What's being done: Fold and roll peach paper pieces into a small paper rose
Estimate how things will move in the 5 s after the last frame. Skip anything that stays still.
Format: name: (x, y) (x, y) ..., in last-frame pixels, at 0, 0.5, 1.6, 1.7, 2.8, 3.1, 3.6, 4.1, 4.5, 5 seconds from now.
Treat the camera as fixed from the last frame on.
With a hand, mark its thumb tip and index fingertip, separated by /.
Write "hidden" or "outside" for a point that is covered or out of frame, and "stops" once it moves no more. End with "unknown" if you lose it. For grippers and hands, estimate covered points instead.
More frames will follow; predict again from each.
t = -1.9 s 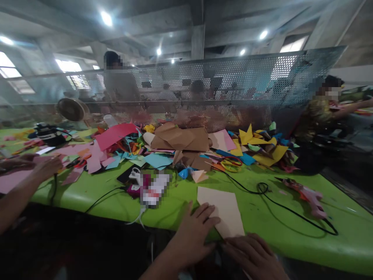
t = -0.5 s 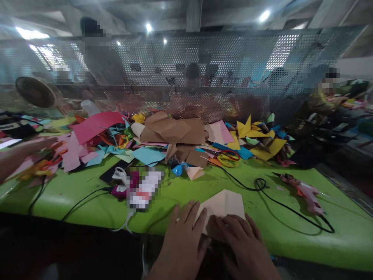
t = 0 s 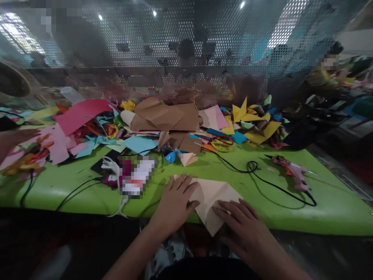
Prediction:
peach paper sheet: (212, 201) (210, 203) (211, 206) (211, 207) (208, 199) (204, 193) (202, 191) (203, 189) (201, 191) (205, 189)
left hand: (199, 200)/(199, 184) (194, 197)/(200, 183) (198, 189)/(194, 173) (198, 189)/(194, 173) (205, 246)/(204, 208) (200, 218)/(202, 211) (192, 202)/(195, 187) (200, 210)/(204, 192) (232, 245)/(228, 211) (219, 234)/(221, 205)
right hand: (225, 232)/(213, 210) (232, 228)/(217, 197) (236, 221)/(219, 197) (236, 221)/(219, 197) (239, 205)/(227, 204) (228, 197)/(225, 200) (225, 193)/(229, 198) (225, 193)/(233, 200) (225, 192)/(231, 199) (240, 197)/(234, 184)

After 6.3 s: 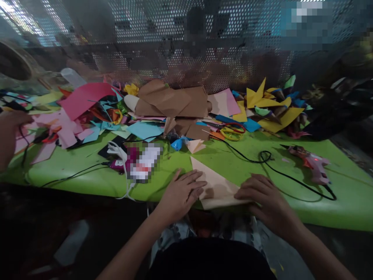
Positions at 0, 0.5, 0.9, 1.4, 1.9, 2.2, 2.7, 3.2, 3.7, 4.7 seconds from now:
peach paper sheet: (216, 188) (220, 195) (209, 182) (210, 177) (208, 175) (211, 176) (202, 176) (201, 174) (211, 179) (201, 173)
blue utility knife: (226, 120) (226, 120) (226, 120) (226, 120) (224, 118) (227, 117) (254, 162) (260, 192) (262, 196) (261, 205)
left hand: (202, 189)/(209, 183) (201, 195)/(209, 186) (198, 184)/(201, 163) (218, 212)/(219, 188) (208, 193)/(208, 185) (205, 187)/(213, 168) (206, 192)/(213, 190) (207, 186)/(210, 189) (207, 181)/(212, 173) (219, 190)/(225, 176)
right hand: (244, 196)/(235, 197) (251, 203)/(234, 198) (233, 187)/(224, 179) (237, 142)/(233, 134) (227, 120)/(229, 116) (228, 117)/(229, 112) (262, 167)/(254, 158) (262, 197)/(249, 184) (264, 200)/(250, 188) (264, 211)/(251, 195)

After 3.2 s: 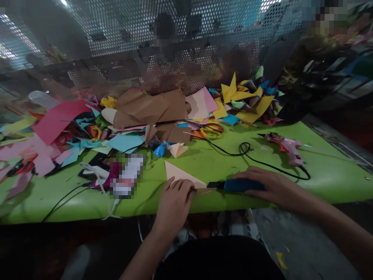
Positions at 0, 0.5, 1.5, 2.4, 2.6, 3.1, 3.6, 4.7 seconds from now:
peach paper sheet: (184, 177) (195, 181) (185, 176) (184, 176) (184, 176) (195, 179) (193, 177) (188, 176)
blue utility knife: (240, 185) (243, 189) (242, 198) (238, 205) (236, 203) (237, 203) (229, 203) (218, 202)
left hand: (191, 189)/(194, 191) (191, 183)/(194, 175) (203, 191)/(208, 175) (207, 187)/(210, 172) (209, 187)/(211, 171) (197, 189)/(202, 174) (199, 187)/(203, 172) (190, 184)/(195, 170)
right hand: (244, 190)/(231, 179) (246, 192)/(233, 182) (247, 204)/(234, 189) (245, 213)/(236, 195) (243, 210)/(234, 193) (243, 211)/(232, 193) (238, 211)/(228, 194) (227, 208)/(217, 193)

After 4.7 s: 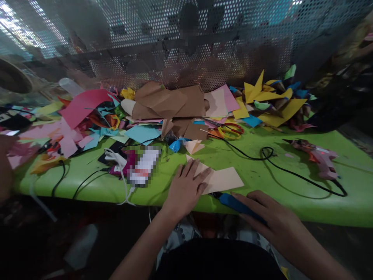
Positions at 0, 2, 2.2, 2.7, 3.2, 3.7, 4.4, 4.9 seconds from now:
peach paper sheet: (204, 174) (200, 160) (195, 159) (193, 158) (197, 158) (214, 164) (209, 172) (222, 185)
blue utility knife: (237, 205) (232, 118) stops
peach paper strip: (227, 179) (227, 179) (212, 192) (247, 145) (247, 140) stops
left hand: (205, 183)/(211, 169) (192, 160)/(190, 164) (188, 157)/(186, 160) (185, 154)/(183, 159) (186, 155)/(187, 157) (214, 191)/(201, 155) (198, 179)/(203, 176) (204, 189)/(200, 169)
right hand: (246, 213)/(235, 196) (215, 148)/(212, 144) (220, 181)/(215, 167) (249, 143)/(249, 146) (233, 146)/(227, 140) (219, 168)/(231, 175) (236, 185)/(234, 169) (241, 190)/(222, 185)

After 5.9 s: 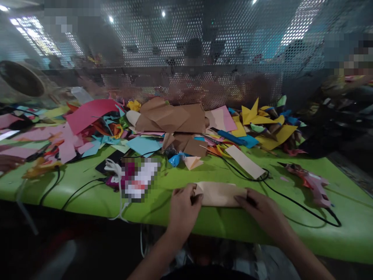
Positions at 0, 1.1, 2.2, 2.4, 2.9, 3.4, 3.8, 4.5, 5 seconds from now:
left hand: (198, 195)/(200, 190) (197, 195)/(201, 185) (219, 225)/(226, 204) (219, 228)/(225, 204) (205, 226)/(210, 204) (200, 226)/(201, 204) (200, 226)/(201, 204) (197, 225)/(198, 200) (193, 215)/(193, 190)
right hand: (235, 196)/(246, 207) (236, 195)/(228, 193) (236, 194)/(231, 188) (230, 206)/(225, 191) (239, 231)/(233, 207) (238, 233)/(233, 207) (238, 233)/(232, 209) (225, 204)/(220, 185) (225, 200)/(214, 185)

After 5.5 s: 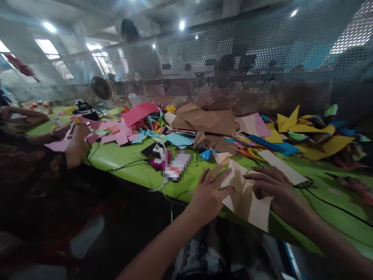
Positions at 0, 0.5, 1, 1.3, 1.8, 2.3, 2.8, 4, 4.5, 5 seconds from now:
peach paper sheet: (246, 194) (244, 206) (244, 206) (250, 202) (247, 192) stops
left hand: (222, 196)/(235, 190) (236, 209)/(245, 194) (234, 209)/(240, 206) (232, 210)/(242, 201) (231, 199)/(239, 201) (226, 188)/(225, 173) (227, 186)/(231, 182) (227, 185)/(230, 180) (250, 222)/(255, 196) (245, 220)/(250, 197)
right hand: (270, 195)/(261, 199) (199, 174)/(189, 174) (195, 171)/(186, 169) (248, 195)/(236, 185) (272, 213)/(262, 211) (269, 192)/(263, 177) (270, 193)/(259, 191) (266, 190)/(257, 188) (271, 191)/(263, 185) (273, 232)/(261, 205)

